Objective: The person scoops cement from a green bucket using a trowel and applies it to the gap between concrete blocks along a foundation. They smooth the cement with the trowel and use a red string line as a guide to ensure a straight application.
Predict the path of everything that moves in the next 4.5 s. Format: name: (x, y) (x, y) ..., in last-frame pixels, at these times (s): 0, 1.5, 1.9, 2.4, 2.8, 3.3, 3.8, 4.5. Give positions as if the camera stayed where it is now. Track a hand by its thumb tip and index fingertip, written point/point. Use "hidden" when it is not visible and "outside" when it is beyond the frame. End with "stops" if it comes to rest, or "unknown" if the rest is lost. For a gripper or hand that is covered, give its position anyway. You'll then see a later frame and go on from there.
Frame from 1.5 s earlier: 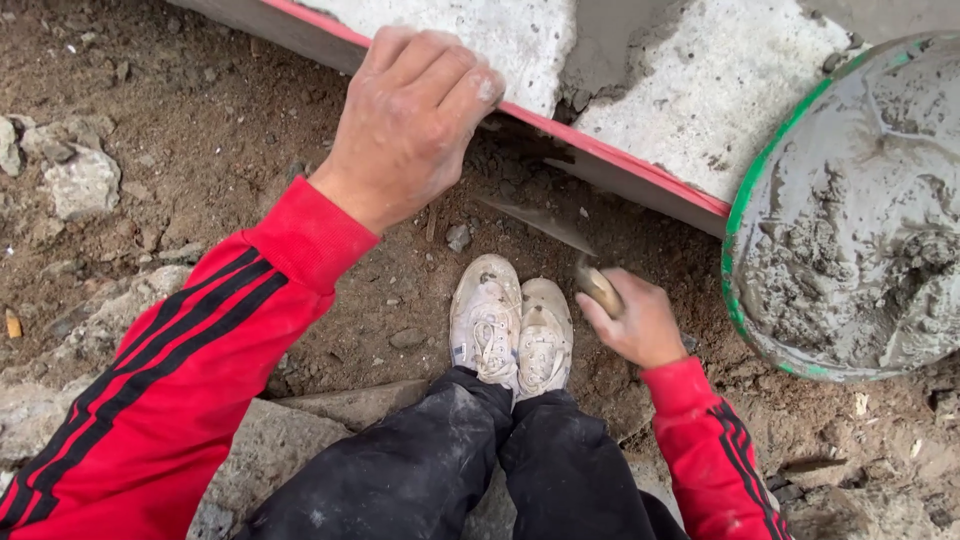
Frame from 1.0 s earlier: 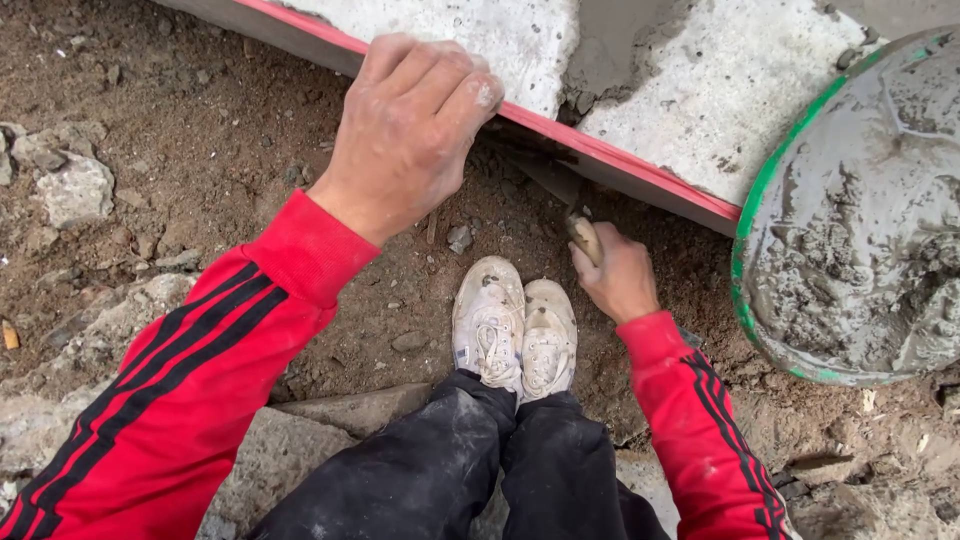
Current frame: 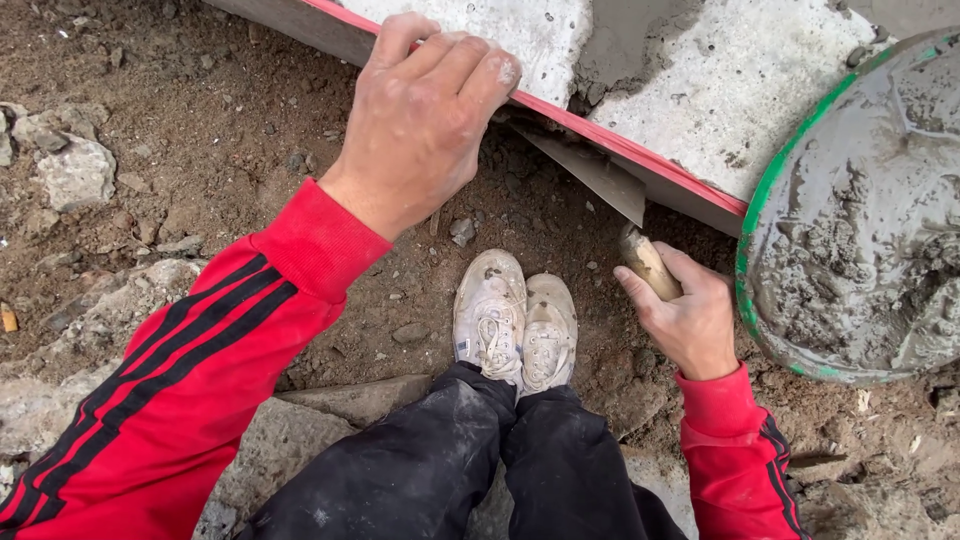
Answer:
wooden-handled metal trowel: (618, 207) (596, 222) (568, 217) (583, 230) (582, 228) (545, 202) (543, 225) (498, 164)
red string line: (522, 98) (483, 178) (494, 147) (497, 148) (493, 154) (494, 151) (507, 122) (482, 94)
left hand: (476, 66)/(499, 80) (445, 158)/(463, 160) (459, 125)/(472, 137) (468, 121)/(475, 134) (463, 126)/(474, 136) (464, 124)/(471, 135) (464, 94)/(471, 112) (343, 117)/(336, 124)
right hand: (619, 273)/(638, 254) (601, 285)/(613, 264) (578, 264)/(582, 268) (599, 276)/(613, 262) (597, 268)/(610, 256) (566, 242)/(580, 224) (573, 263)/(582, 252) (524, 207)/(542, 203)

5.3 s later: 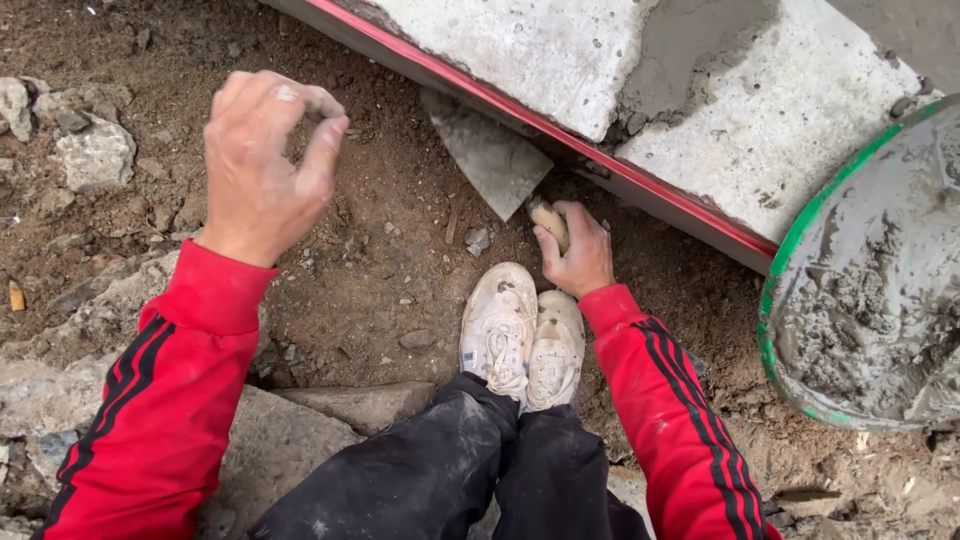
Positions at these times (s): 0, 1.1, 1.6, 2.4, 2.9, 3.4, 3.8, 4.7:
wooden-handled metal trowel: (513, 180) (623, 309) (571, 229) (597, 231) (548, 256) (570, 219) (588, 229) (639, 337)
red string line: (522, 112) (523, 169) (526, 118) (526, 118) (526, 118) (526, 118) (526, 118) (515, 186)
left hand: (329, 115)/(328, 123) (504, 153)/(510, 157) (444, 107)/(446, 102) (338, 109)/(341, 111) (342, 120)/(347, 124) (350, 129)/(351, 136) (346, 133)/(349, 138) (490, 170)/(500, 171)
right hand: (540, 231)/(554, 213) (608, 373)/(598, 380) (581, 280)/(589, 275) (605, 289)/(620, 276) (562, 320)/(574, 296) (584, 272)/(599, 252) (598, 275)/(615, 254) (624, 392)/(630, 359)

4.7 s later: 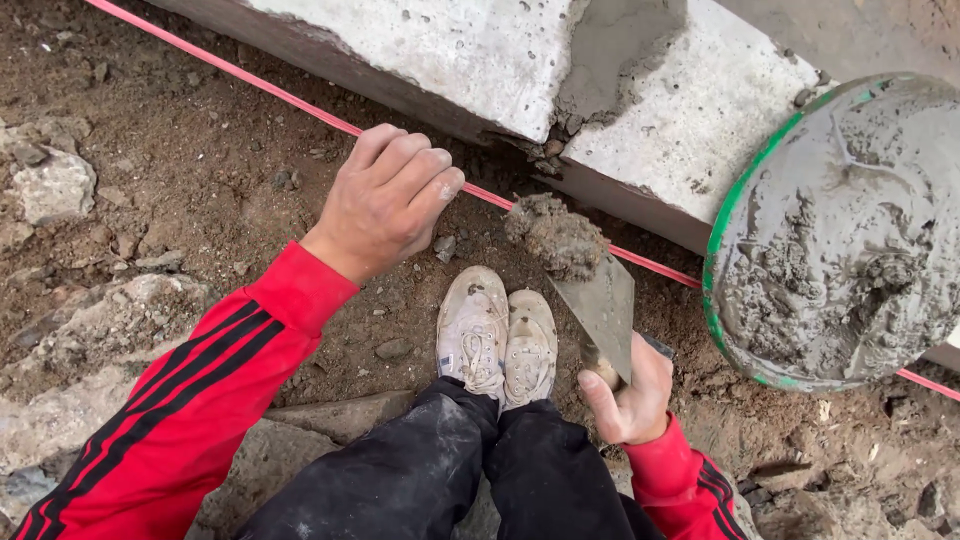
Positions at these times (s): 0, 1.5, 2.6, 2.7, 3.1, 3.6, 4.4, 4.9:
wooden-handled metal trowel: (600, 322) (576, 233) (618, 293) (643, 262) (597, 269) (726, 191) (640, 136) (650, 215)
red string line: (474, 191) (470, 190) (469, 208) stops
left hand: (446, 174)/(456, 175) (442, 177)/(449, 176) (436, 183)/(443, 194) stops
right hand: (589, 374)/(594, 345) (601, 291)/(552, 315) (655, 352)/(606, 380) (668, 341)/(615, 363) (631, 315)/(588, 364) (665, 287)/(677, 288) (619, 245)/(656, 197) (623, 318)/(652, 268)

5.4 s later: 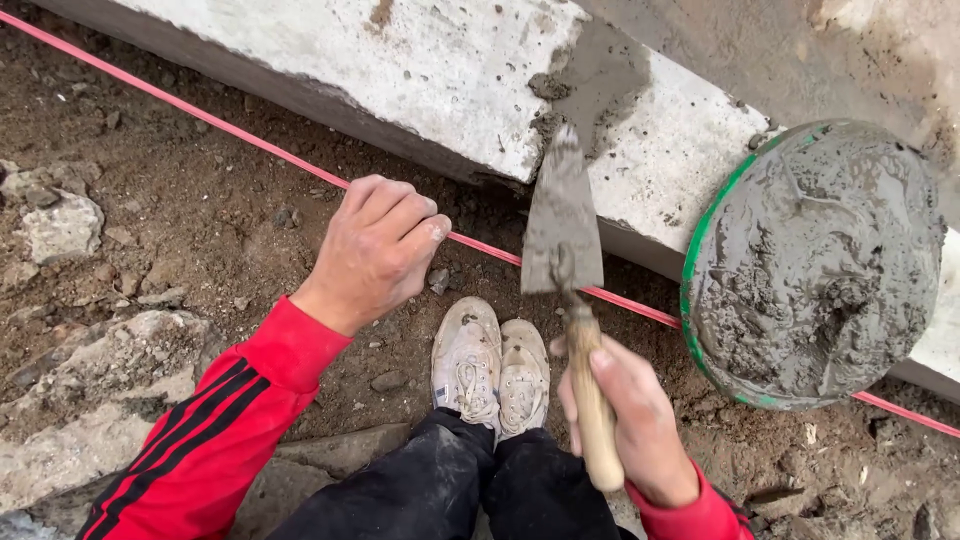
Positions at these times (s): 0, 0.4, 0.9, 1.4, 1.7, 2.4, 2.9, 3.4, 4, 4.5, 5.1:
wooden-handled metal trowel: (567, 288) (624, 270) (636, 221) (624, 174) (660, 227) (609, 269) (596, 263) (532, 274) (528, 283) (579, 298) (553, 312)
left hand: (431, 219)/(437, 225) (428, 224)/(431, 237) (430, 221)/(431, 231) (433, 223)/(434, 231) (432, 222)/(432, 232) (429, 220)/(432, 230) (425, 220)/(431, 229) (418, 231)/(420, 240) (430, 219)/(428, 225) stops
right hand: (595, 347)/(553, 355) (644, 361)/(594, 350) (641, 318)/(630, 338) (660, 269)/(673, 225) (652, 328)/(680, 284) (586, 357)/(600, 334) (574, 346)/(588, 321) (524, 343)/(519, 367) (521, 341)/(502, 356) (582, 366)/(554, 383) (557, 366)/(552, 408)

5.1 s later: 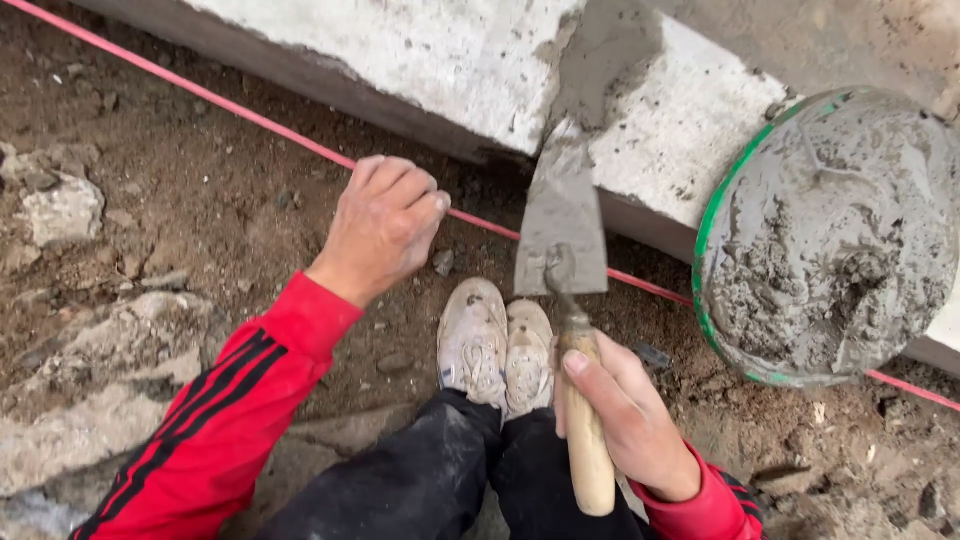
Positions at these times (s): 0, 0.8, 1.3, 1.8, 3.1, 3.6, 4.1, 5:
wooden-handled metal trowel: (564, 293) (614, 270) (602, 291) (597, 246) (560, 306) (542, 257) (565, 263) (571, 275)
red string line: (459, 214) (458, 213) (451, 235) (450, 233) (480, 196) stops
left hand: (437, 199)/(434, 208) (436, 200)/(435, 205) (434, 221)/(424, 231) (428, 223)/(427, 228) (459, 176)/(460, 184) (458, 179)/(461, 187) stops
right hand: (567, 348)/(562, 390) (561, 342)/(588, 355) (590, 357)/(609, 333) (597, 303)/(625, 285) (574, 355)/(585, 342) (547, 294)/(555, 287) (569, 305)/(578, 299) (580, 314)/(594, 305)

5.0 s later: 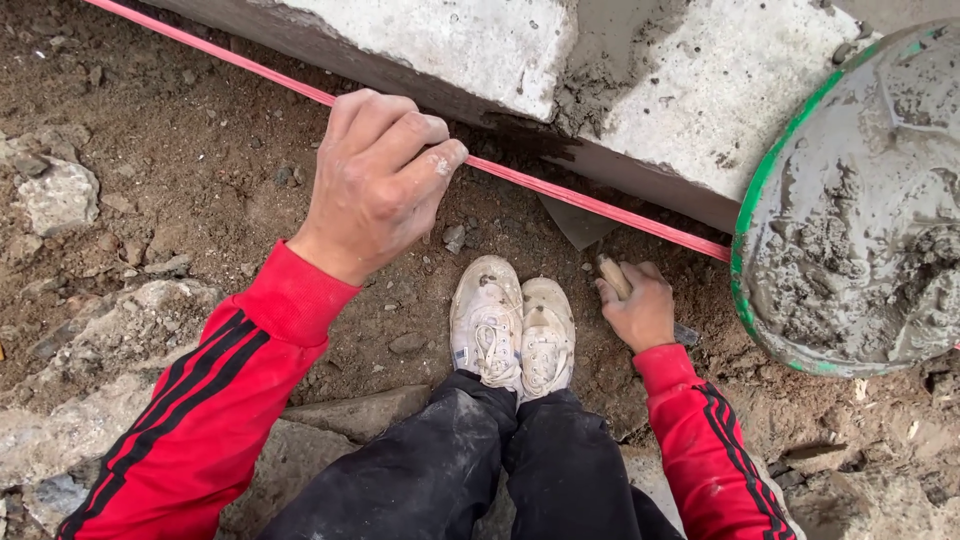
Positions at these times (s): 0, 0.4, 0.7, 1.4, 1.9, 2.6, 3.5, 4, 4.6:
wooden-handled metal trowel: (591, 240) (581, 225) (593, 236) (598, 257) (634, 237) (738, 278) (646, 198) (610, 230) (591, 192)
red string line: (477, 162) (475, 162) (475, 159) (459, 183) (458, 177) (459, 181) (455, 194) stops
left hand: (456, 138)/(457, 150) (453, 139)/(455, 150) (453, 137)/(454, 149) (435, 174)/(442, 176) (434, 168)/(440, 172) (433, 168)/(436, 171) (431, 183)/(427, 185) stops
right hand: (601, 282)/(616, 271) (591, 269)/(608, 258) (604, 274)/(625, 262) (608, 311)/(614, 298) (634, 315)/(640, 303) (757, 357)/(782, 343) (678, 293)/(681, 252) (656, 334)/(649, 312) (624, 285)/(631, 281)

